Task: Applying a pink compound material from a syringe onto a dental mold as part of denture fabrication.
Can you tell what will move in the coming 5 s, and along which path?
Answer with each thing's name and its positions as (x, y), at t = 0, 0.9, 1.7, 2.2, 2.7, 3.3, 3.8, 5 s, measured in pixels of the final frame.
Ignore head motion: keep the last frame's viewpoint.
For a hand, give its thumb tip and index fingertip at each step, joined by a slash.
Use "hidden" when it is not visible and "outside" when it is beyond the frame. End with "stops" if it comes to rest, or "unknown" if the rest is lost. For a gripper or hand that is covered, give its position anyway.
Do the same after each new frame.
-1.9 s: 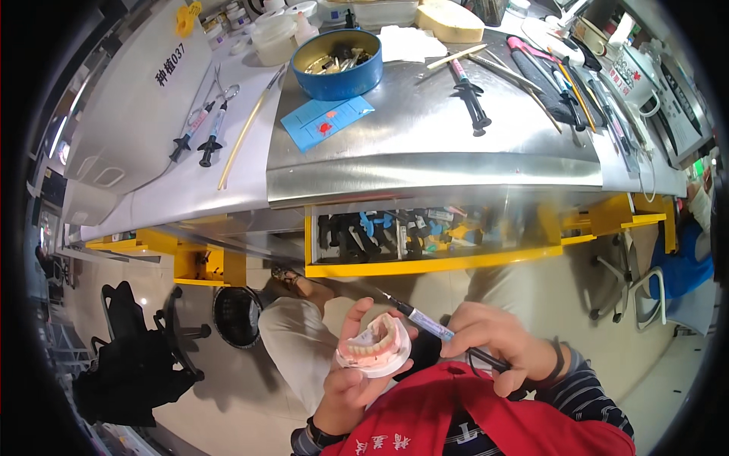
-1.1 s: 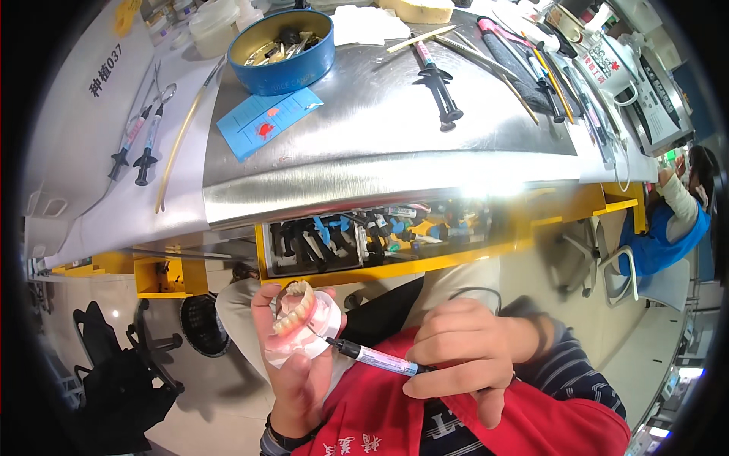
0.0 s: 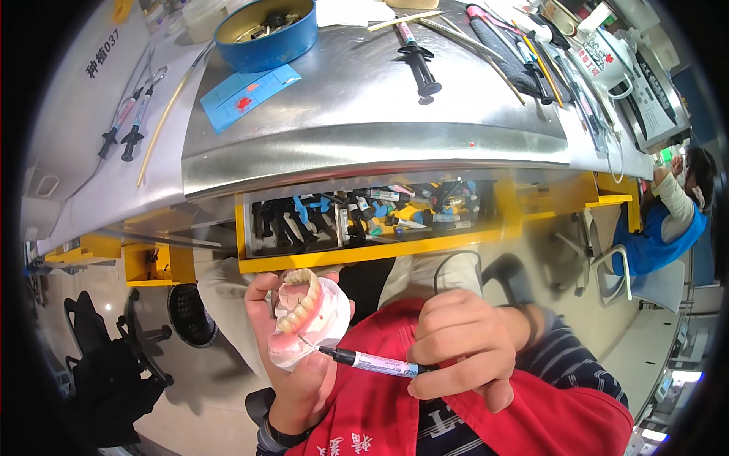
denture on white plaster mold: (308, 318) (306, 321) (306, 320) (306, 320) (305, 320) (303, 319) (302, 323) (46, 172)
black syringe with pink and blue label: (396, 367) (390, 370) (392, 369) (393, 368) (393, 367) (413, 367) (405, 348) (389, 297)
right hand: (502, 414)/(414, 380) (484, 410)/(408, 382) unknown

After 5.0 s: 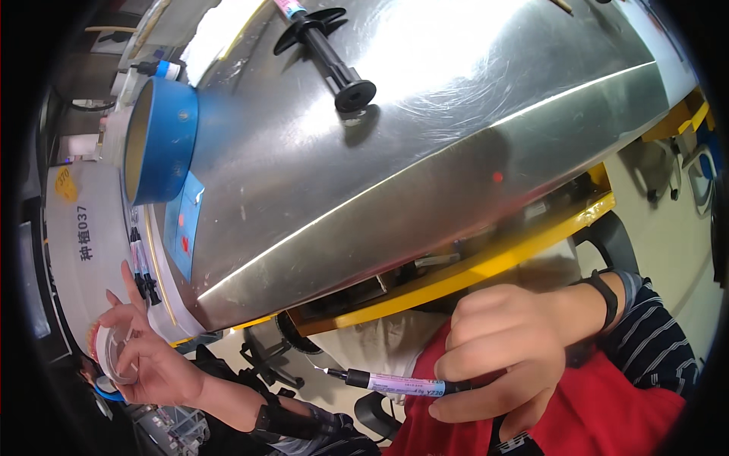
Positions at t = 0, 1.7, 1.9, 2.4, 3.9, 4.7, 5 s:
denture on white plaster mold: (109, 351) (325, 421) (330, 424) (353, 407) (377, 405) (327, 419) (284, 439)
black syringe with pink and blue label: (419, 388) (412, 442) (423, 358) (441, 305) (488, 355) (464, 415) hidden
black syringe with pink and blue label: (137, 260) (137, 260) (137, 260) (137, 260) (137, 260) (137, 260) (129, 273)
wide yellow drawer of syringes: (456, 274) (456, 274) (456, 274) (468, 241) (451, 239) (426, 243) (426, 243)
left hand: (125, 392)/(107, 291) outside/(300, 373) outside/(312, 383) (340, 445)/(329, 348) (355, 447)/(350, 340) (308, 448)/(300, 356) outside/(249, 390)
right hand: (499, 434)/(439, 407) outside (453, 368)/(433, 359) (469, 305)/(443, 306) (490, 379)/(485, 363) (306, 238)/(182, 23) (160, 302)/(150, 277)

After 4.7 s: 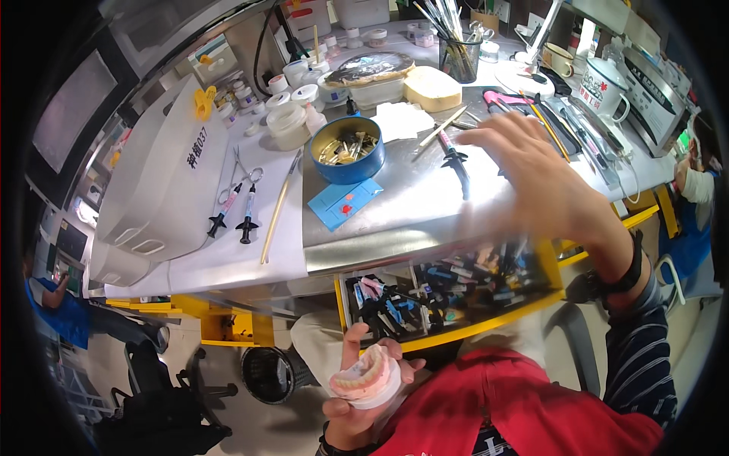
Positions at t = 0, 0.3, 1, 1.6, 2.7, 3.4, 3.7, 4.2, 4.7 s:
denture on white plaster mold: (367, 377) (316, 393) (282, 415) (357, 391) (393, 386) (387, 366) (393, 364) (381, 353) (382, 355)
black syringe with pink and blue label: (511, 228) (515, 169) (515, 169) (557, 240) hidden hidden hidden hidden hidden
black syringe with pink and blue label: (226, 206) (238, 205) (302, 199) (595, 236) (422, 337) (412, 330) (422, 326) (448, 295) (483, 333)
left hand: (335, 407)/(360, 323) (285, 426)/(308, 335) (263, 455)/(269, 389) (340, 424)/(348, 332) (383, 437)/(366, 331) (379, 409)/(360, 322) (391, 403)/(368, 318) (363, 382)/(378, 311) (339, 376)/(376, 332)
right hand: (474, 203)/(467, 144) (247, 243)/(247, 221) (342, 263)/(323, 215) (587, 275)/(596, 264) (437, 368)/(431, 357) (440, 327)/(422, 338) (456, 312)/(430, 319) (471, 300)/(453, 289) (491, 360)/(492, 348)

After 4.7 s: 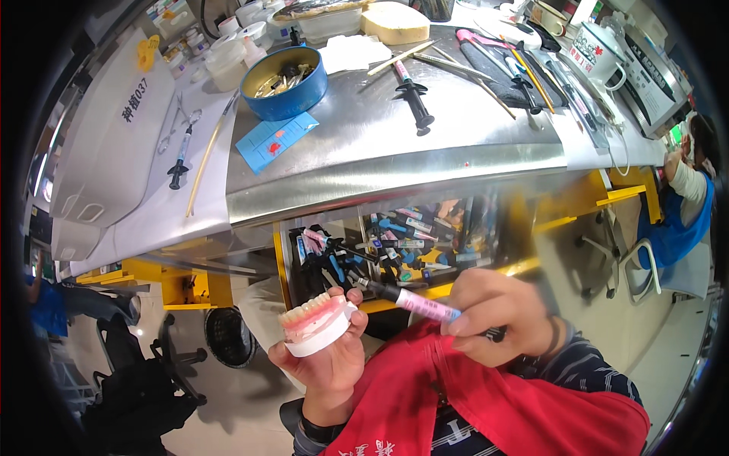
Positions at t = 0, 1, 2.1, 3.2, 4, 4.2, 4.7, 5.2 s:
denture on white plaster mold: (317, 324) (325, 343) (346, 358) (307, 349) (365, 337) stops
black syringe with pink and blue label: (433, 309) (384, 297) (421, 284) (423, 317) (429, 384) stops
left hand: (271, 347)/(309, 297) (263, 355)/(328, 294) (350, 324)/(353, 343) (293, 316)/(314, 327) (351, 372)/(350, 291) stops
right hand: (444, 341)/(444, 328) (451, 311)/(398, 300) (464, 318)/(432, 296) (497, 344)/(440, 334) (492, 435)/(442, 394) (496, 431)/(443, 392) (481, 423)/(448, 388) (479, 427)/(446, 391)

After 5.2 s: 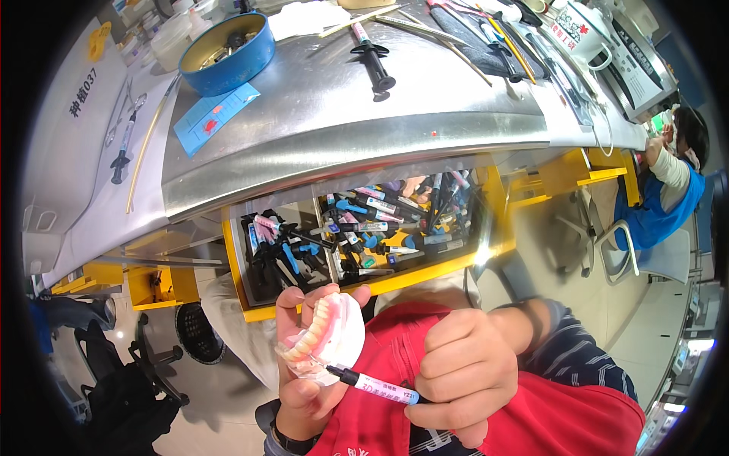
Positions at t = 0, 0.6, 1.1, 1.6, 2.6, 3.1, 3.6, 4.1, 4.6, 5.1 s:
left hand: (311, 385)/(303, 284) (316, 390)/(295, 289) (316, 389)/(295, 288) (316, 390)/(293, 288) (324, 381)/(286, 286) (323, 381)/(285, 286) (327, 384)/(286, 286) (324, 384)/(286, 287) (322, 387)/(289, 290) (321, 390)/(289, 292)
right hand: (460, 443)/(420, 399) (476, 448)/(415, 400) (469, 445)/(419, 401) (460, 445)/(420, 401) (458, 448)/(419, 404) (470, 455)/(413, 407) (468, 453)/(414, 404) (459, 446)/(419, 403) (452, 443)/(423, 404) (480, 453)/(421, 405)

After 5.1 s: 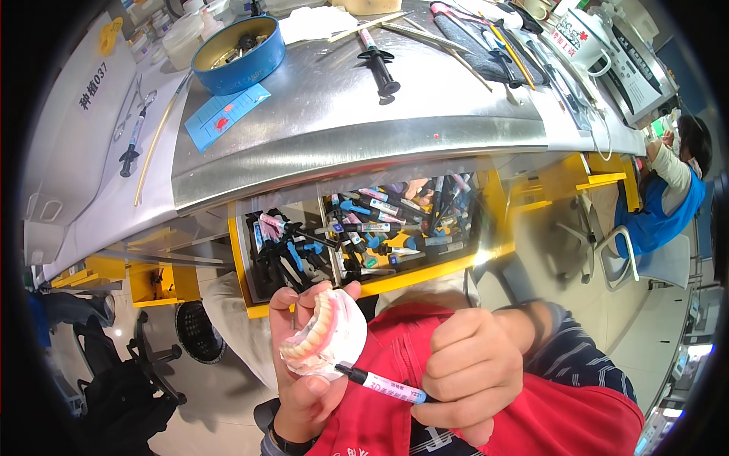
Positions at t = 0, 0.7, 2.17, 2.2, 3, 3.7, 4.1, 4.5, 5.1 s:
left hand: (322, 382)/(292, 288) (333, 381)/(278, 289) (332, 379)/(278, 287) (332, 379)/(278, 287) (326, 385)/(285, 291) (330, 386)/(280, 292) (337, 378)/(271, 295) (336, 378)/(268, 300) (341, 374)/(270, 301)

